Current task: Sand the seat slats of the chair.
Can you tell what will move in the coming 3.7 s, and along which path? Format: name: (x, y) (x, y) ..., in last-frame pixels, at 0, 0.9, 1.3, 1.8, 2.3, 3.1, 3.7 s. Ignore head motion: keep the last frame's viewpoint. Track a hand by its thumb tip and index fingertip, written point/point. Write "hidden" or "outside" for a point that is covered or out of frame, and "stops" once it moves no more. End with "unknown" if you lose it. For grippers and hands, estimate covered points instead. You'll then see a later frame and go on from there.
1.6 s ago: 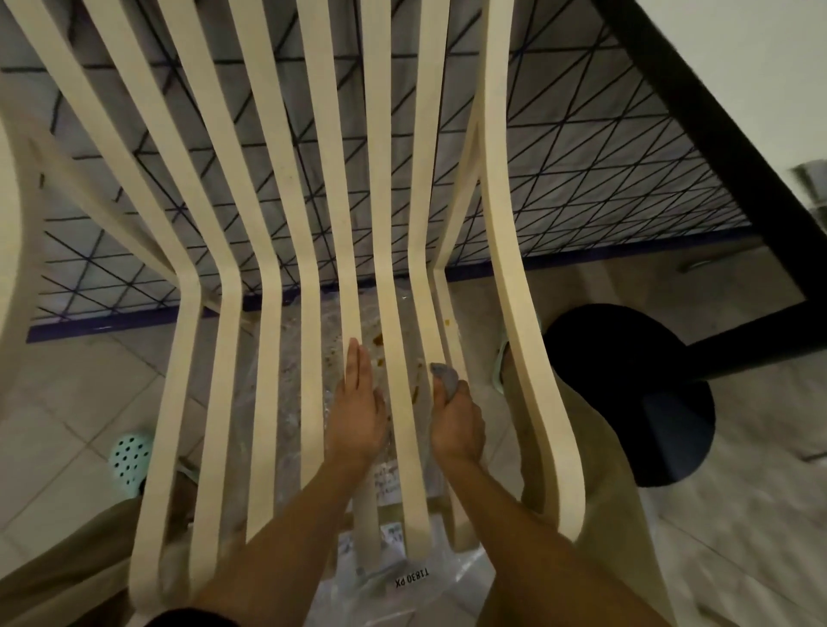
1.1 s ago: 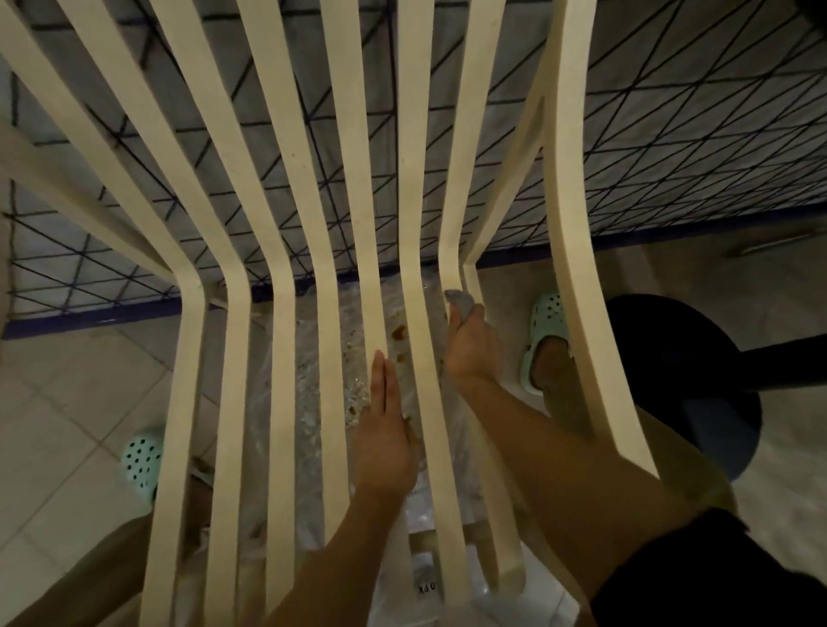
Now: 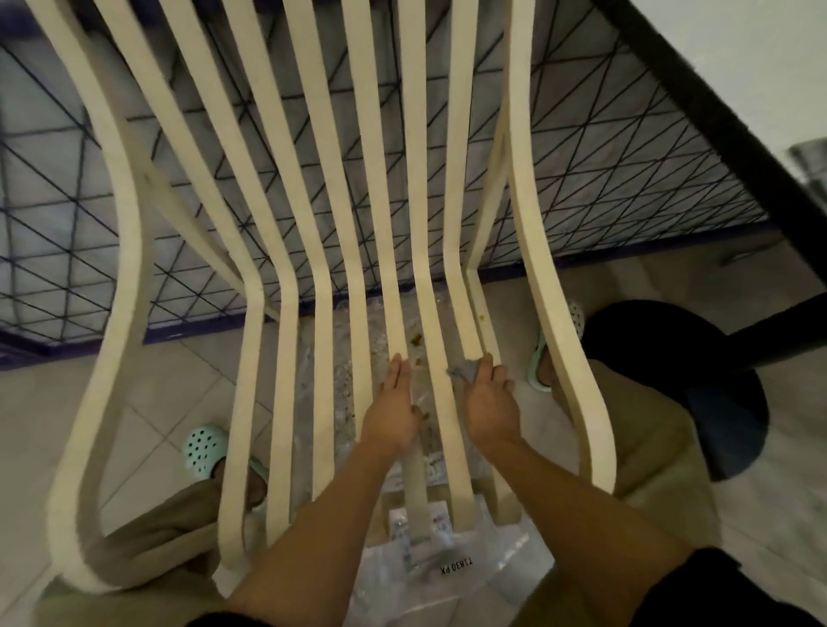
small grey sanding cloth: (467, 372) (455, 440) (451, 454) (444, 450) (437, 457) (413, 442) (407, 463)
left hand: (413, 403)/(405, 355) (432, 441)/(436, 421) (443, 447)/(436, 419) (413, 452)/(420, 435) (402, 460)/(391, 466) (365, 422)/(376, 400) (379, 442)/(417, 423)
right hand: (475, 385)/(490, 362) (433, 419)/(430, 410) (438, 419)/(437, 437) (433, 401)/(442, 421) (448, 401)/(445, 414) (447, 424)/(443, 417) (426, 467)/(402, 399)

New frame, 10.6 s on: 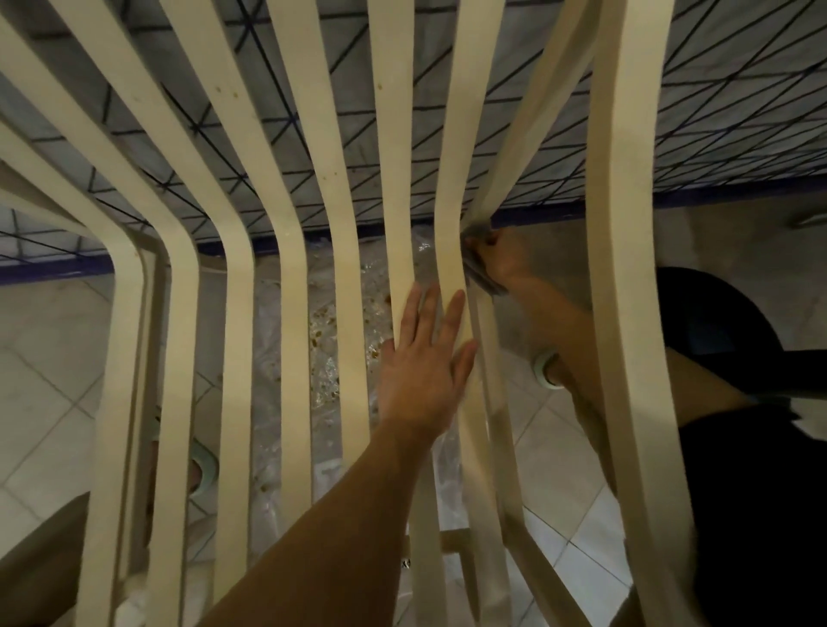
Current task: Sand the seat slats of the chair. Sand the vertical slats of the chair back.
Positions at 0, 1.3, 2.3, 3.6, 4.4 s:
small grey sanding cloth: (478, 261) (540, 175) (311, 577) outside (138, 200)
left hand: (476, 337)/(458, 286) (472, 334)/(454, 283) (261, 552)/(263, 505) outside outside
right hand: (470, 230)/(479, 255) (590, 124)/(571, 142) (337, 578)/(301, 550) outside (144, 229)/(114, 215)

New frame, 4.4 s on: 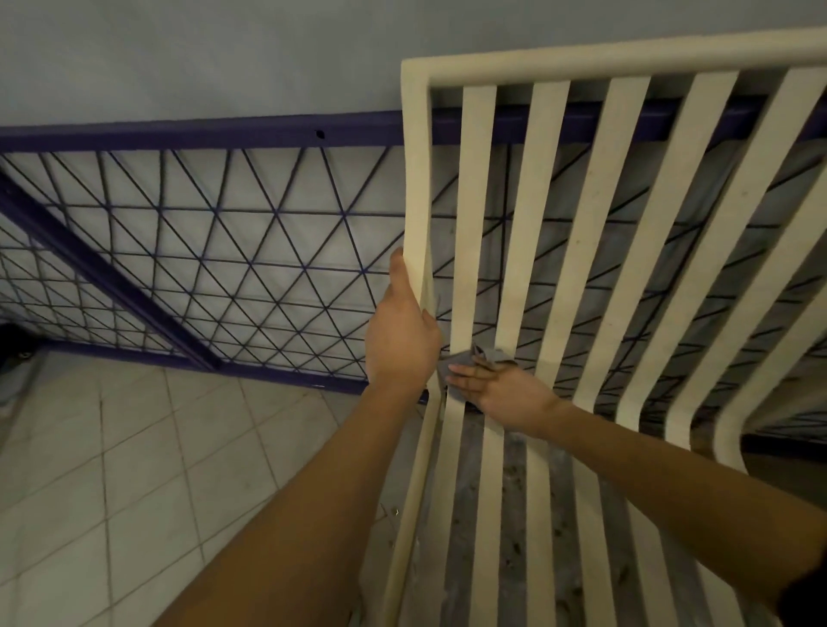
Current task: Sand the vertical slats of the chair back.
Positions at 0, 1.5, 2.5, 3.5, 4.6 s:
small grey sanding cloth: (470, 370) (444, 537) (529, 218) (517, 310) (511, 331)
left hand: (418, 308)/(390, 247) (424, 304)/(388, 242) (447, 307)/(439, 226) (452, 317)/(446, 243) (447, 317)/(446, 257)
right hand: (472, 389)/(447, 374) (441, 545)/(426, 548) (547, 243)/(522, 227) (558, 336)/(508, 326) (559, 348)/(532, 347)

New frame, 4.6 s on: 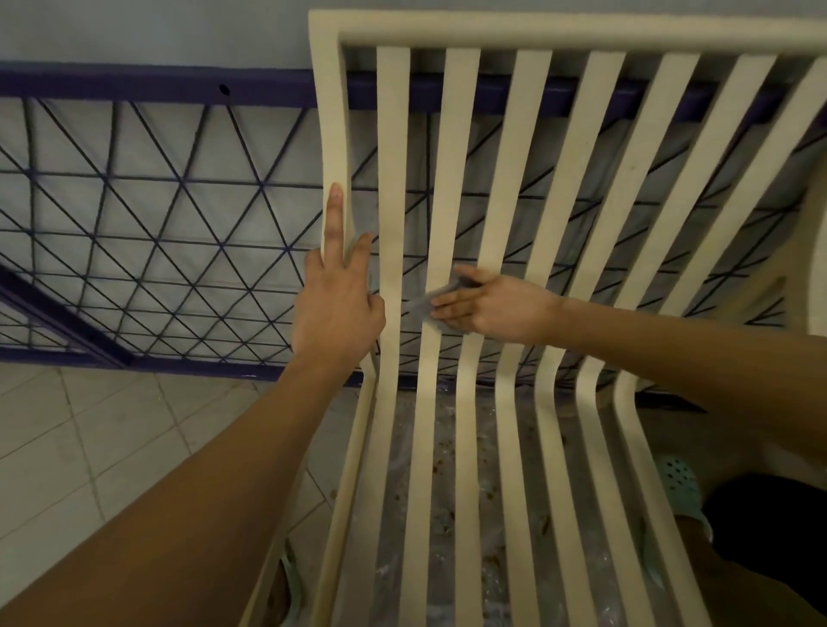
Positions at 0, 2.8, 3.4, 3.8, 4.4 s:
small grey sanding cloth: (441, 303) (426, 440) (428, 400) (432, 491) (536, 98)
right hand: (485, 316)/(461, 317) (423, 475)/(414, 422) (426, 433)/(423, 384) (429, 480)/(424, 476) (566, 103)/(531, 81)

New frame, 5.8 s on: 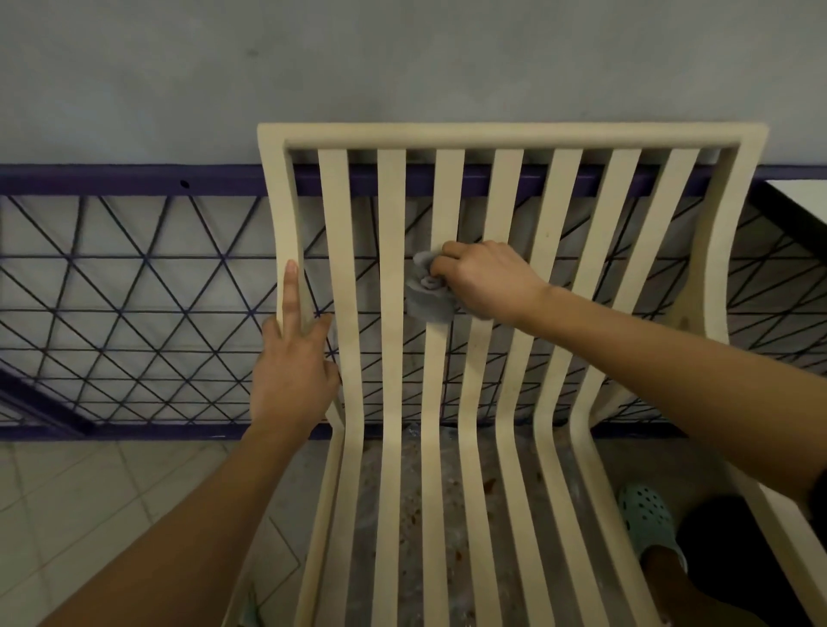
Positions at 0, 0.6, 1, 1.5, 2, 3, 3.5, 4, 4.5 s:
small grey sanding cloth: (433, 286) (421, 389) (417, 426) (424, 464) (420, 407) (434, 210) (429, 331) (426, 434) (437, 508)
right hand: (459, 286)/(449, 273) (427, 397)/(411, 384) (419, 439)/(409, 429) (416, 460)/(416, 450) (420, 406)/(413, 401) (456, 214)/(435, 186) (452, 339)/(427, 322) (437, 423)/(421, 406) (448, 510)/(429, 490)

